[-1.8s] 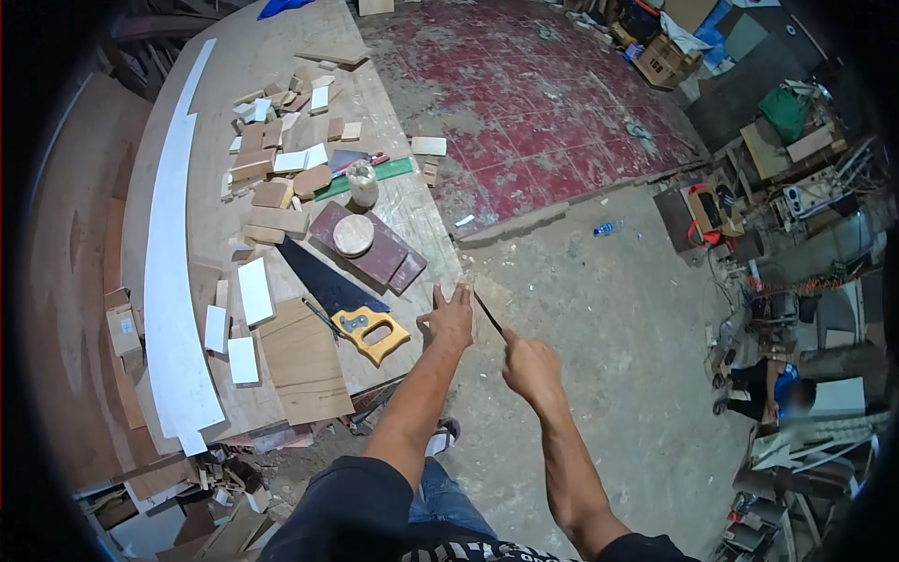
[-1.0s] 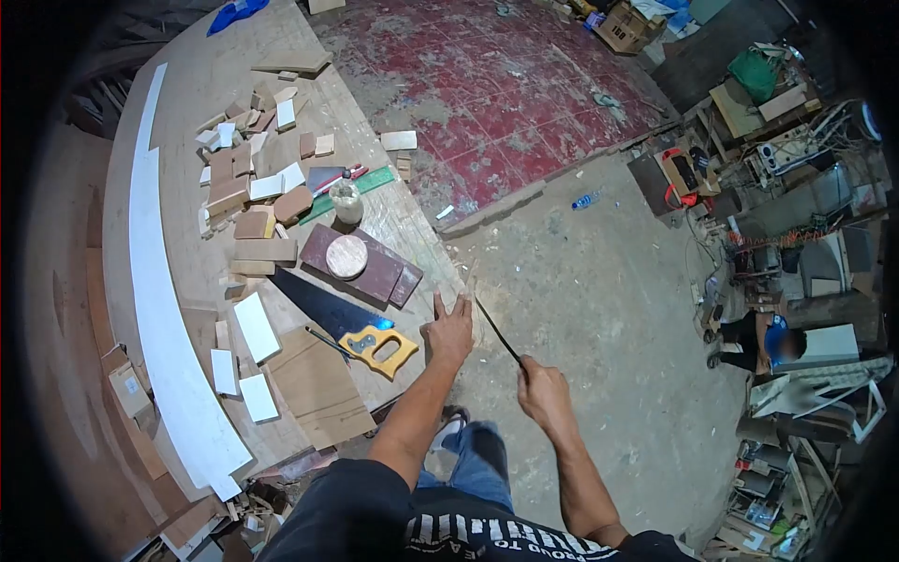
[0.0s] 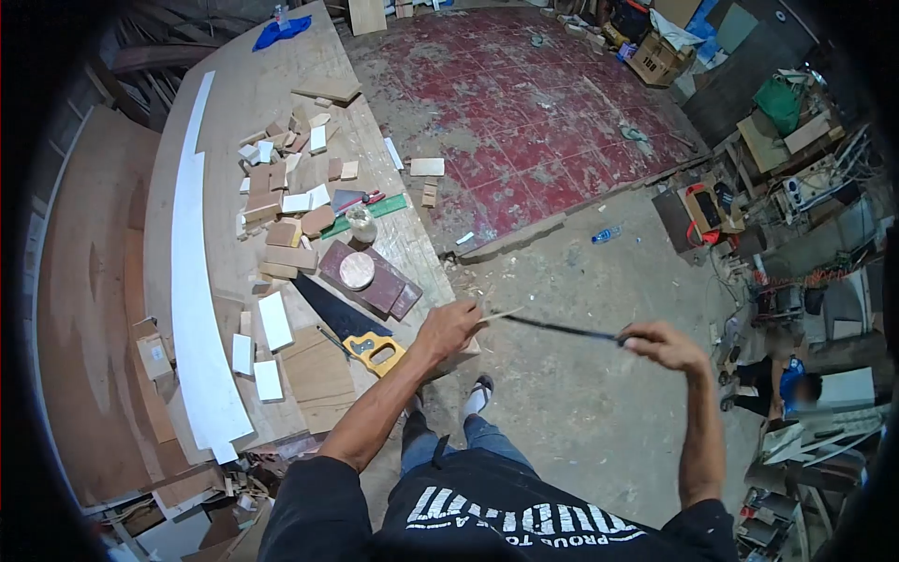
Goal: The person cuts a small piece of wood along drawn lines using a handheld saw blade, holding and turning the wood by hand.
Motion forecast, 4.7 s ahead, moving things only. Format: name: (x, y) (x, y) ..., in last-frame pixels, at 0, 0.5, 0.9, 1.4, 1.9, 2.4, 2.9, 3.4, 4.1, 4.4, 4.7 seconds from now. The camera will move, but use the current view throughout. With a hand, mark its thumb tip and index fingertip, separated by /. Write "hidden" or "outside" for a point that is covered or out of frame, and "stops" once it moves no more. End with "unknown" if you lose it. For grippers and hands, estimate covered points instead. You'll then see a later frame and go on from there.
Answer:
thin hacksaw blade: (565, 329) (501, 303) (489, 294) (535, 224) (531, 239) (542, 243) (576, 258) (585, 262) (529, 271) (519, 273) (514, 281)
small plywood piece with drawn lines: (494, 316) (489, 256) (460, 255) (483, 305) (490, 329) (500, 332) (510, 327) (518, 334) (492, 348) (477, 337) (467, 348)
left hand: (474, 324)/(473, 315) (458, 277)/(461, 283) (442, 256)/(453, 268) (473, 306)/(472, 298) (467, 287)/(473, 297) (480, 318)/(484, 317) (485, 326)/(486, 321) (496, 328)/(491, 320) (466, 344)/(460, 320) (453, 343)/(449, 320) (442, 340)/(441, 318)
right hand: (620, 348)/(613, 344) (521, 372)/(526, 365) (505, 358)/(510, 358) (511, 293)/(513, 290) (513, 305)/(522, 304) (524, 310)/(531, 309) (539, 316)/(546, 315) (558, 317)/(559, 315) (519, 329)/(519, 327) (505, 335)/(507, 330) (497, 340)/(498, 335)

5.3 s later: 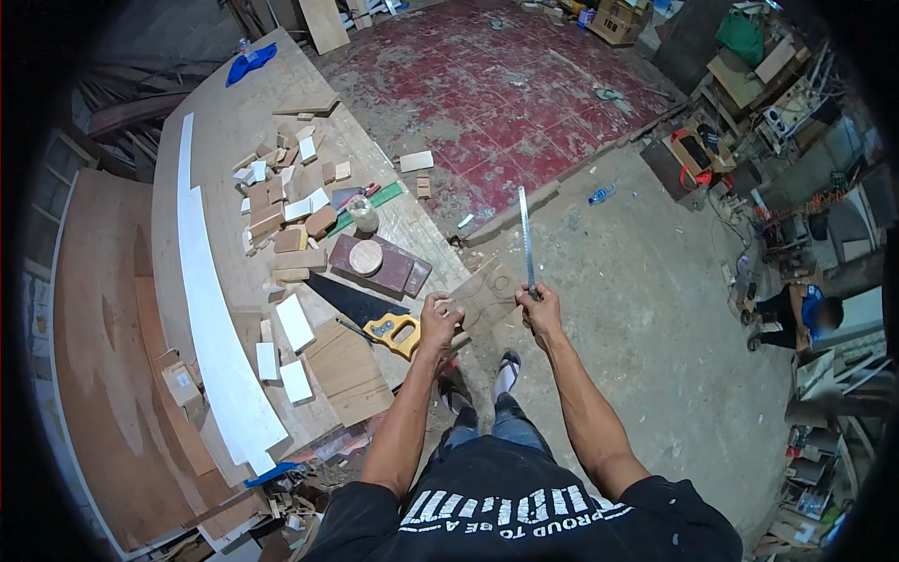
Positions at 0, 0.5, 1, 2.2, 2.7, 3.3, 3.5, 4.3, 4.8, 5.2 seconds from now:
thin hacksaw blade: (527, 239) (509, 230) (504, 247) (502, 251) (506, 265) (504, 288) (502, 291) (490, 302) (514, 276) (497, 295)
left hand: (462, 308)/(450, 292) (467, 314)/(466, 312) (466, 321)/(449, 305) (476, 332)/(463, 298) (472, 328)/(465, 296) (469, 328)/(464, 295) (469, 327)/(464, 294) (470, 331)/(465, 295) (470, 330)/(464, 294) (477, 330)/(462, 296)
right hand: (515, 292)/(520, 288) (498, 271)/(502, 267) (493, 281)/(497, 280) (498, 295)/(503, 293) (510, 294)/(508, 296) (505, 315)/(509, 301) (506, 321)/(508, 304) (502, 328)/(500, 309) (523, 303)/(521, 289) (508, 323)/(507, 303)

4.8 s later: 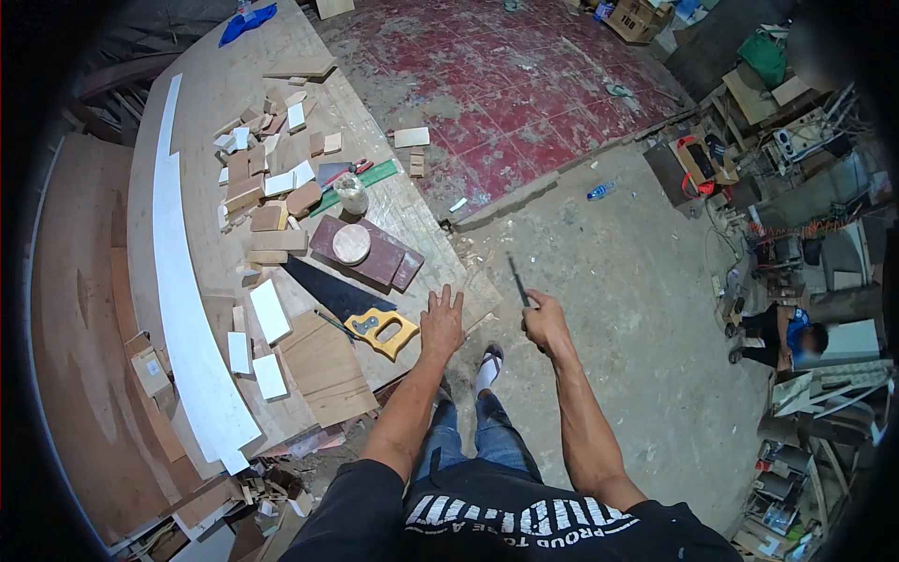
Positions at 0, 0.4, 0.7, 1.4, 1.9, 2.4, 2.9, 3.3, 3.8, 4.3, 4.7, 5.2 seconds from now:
thin hacksaw blade: (518, 281) (496, 299) (517, 294) (500, 307) (505, 278) (493, 286) (484, 293) (481, 294) (478, 292) (476, 293) (501, 296) (482, 280)
left hand: (462, 332)/(458, 293) (470, 334)/(457, 296) (471, 331)/(453, 292) (466, 333)/(451, 293) (445, 317)/(452, 295) (460, 316)/(452, 285) (472, 326)/(455, 297) (470, 324)/(462, 282) (471, 324)/(465, 277) (470, 324)/(465, 276) (458, 310)/(467, 288) (471, 321)/(465, 280)
right hand: (526, 313)/(524, 294) (507, 330)/(506, 308) (518, 330)/(519, 315) (514, 351)/(514, 330) (519, 316)/(519, 297) (504, 315)/(503, 298) (493, 329)/(493, 310) (490, 330)/(491, 309) (485, 337)/(488, 315) (484, 339)/(485, 316) (510, 339)/(509, 317) (504, 320)/(500, 303)

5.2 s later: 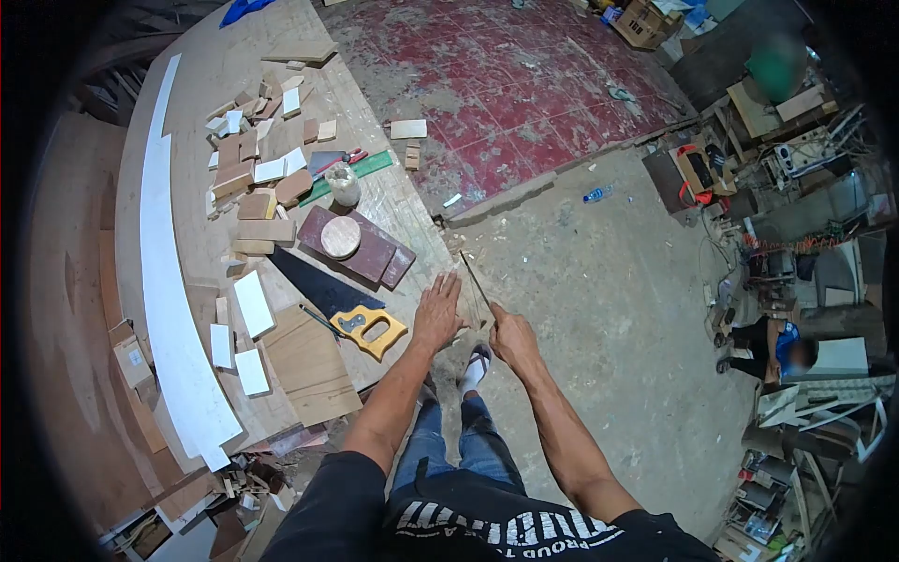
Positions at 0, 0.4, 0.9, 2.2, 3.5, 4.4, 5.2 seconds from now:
thin hacksaw blade: (476, 281) (470, 270) (476, 280) (474, 286) (530, 279) (474, 287) (468, 280)
right hand: (497, 324)/(493, 306) (487, 303)/(492, 296) (480, 300)/(486, 293) (486, 299)/(479, 291) (547, 319)/(544, 299) (481, 342)/(483, 315) (475, 331)/(476, 305)

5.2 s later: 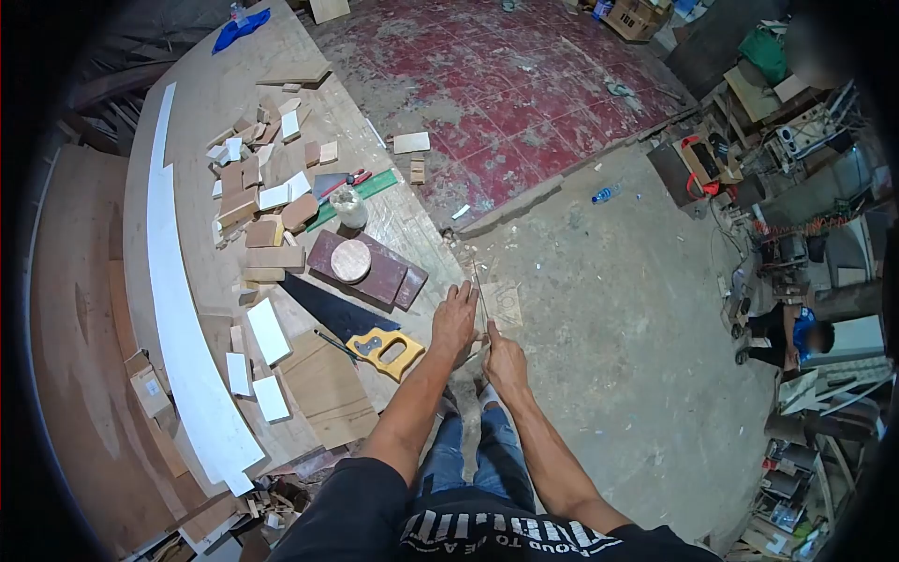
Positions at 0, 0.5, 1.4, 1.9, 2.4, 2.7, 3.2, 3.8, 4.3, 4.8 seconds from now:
thin hacksaw blade: (482, 296) (476, 277) (475, 274) (475, 279) (480, 293) (482, 293) (474, 278) (492, 309) (477, 281) (475, 289)
right hand: (492, 347)/(492, 321) (484, 326)/(487, 304) (482, 319)/(487, 300) (486, 321)/(488, 306) (485, 329)/(488, 306) (489, 324)/(491, 314) (485, 317)/(486, 305) (504, 337)/(504, 329) (488, 311)/(490, 302) (487, 317)/(487, 305)

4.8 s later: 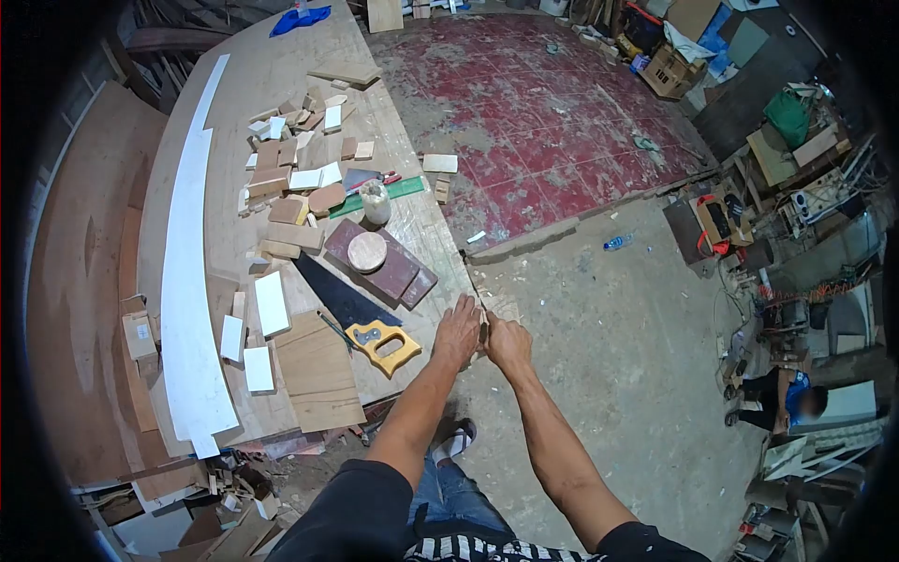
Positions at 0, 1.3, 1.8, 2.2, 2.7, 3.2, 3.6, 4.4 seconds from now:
thin hacksaw blade: (480, 299) (491, 310) (487, 305) (490, 308) (492, 319) (485, 304) (493, 317) (492, 317)
right hand: (488, 328)/(489, 317) (499, 333)/(498, 322) (500, 327)/(495, 316) (502, 333)/(496, 316) (502, 349)/(499, 330) (499, 336)/(494, 315) (507, 352)/(502, 330) (506, 347)/(499, 324)

